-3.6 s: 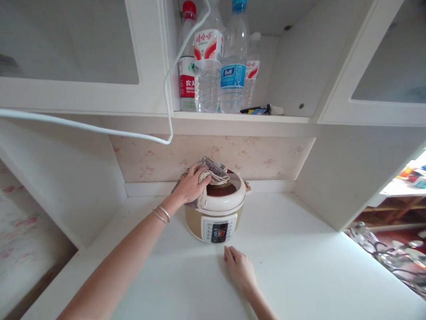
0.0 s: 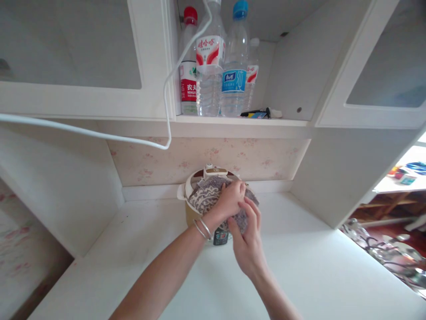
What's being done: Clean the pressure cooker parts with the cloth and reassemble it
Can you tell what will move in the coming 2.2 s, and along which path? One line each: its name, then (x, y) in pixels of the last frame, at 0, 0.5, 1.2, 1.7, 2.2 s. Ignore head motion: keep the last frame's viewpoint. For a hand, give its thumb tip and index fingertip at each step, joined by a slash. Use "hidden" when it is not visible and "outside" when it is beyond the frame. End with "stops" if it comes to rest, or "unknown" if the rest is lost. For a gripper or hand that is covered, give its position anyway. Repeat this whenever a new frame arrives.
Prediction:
gray patterned cloth: (220, 199) (224, 184) (236, 196) (318, 248) (321, 289)
white and gold pressure cooker: (212, 208) (212, 208) (217, 208) (250, 204) (263, 205)
left hand: (242, 185)/(246, 187) (182, 191)/(182, 186) (192, 198)/(194, 191) (225, 197)/(227, 189) (234, 210)/(231, 195)
right hand: (234, 223)/(239, 205) (239, 184)/(234, 176) (241, 219)/(239, 193) (339, 248)/(327, 232) (328, 271)/(331, 268)

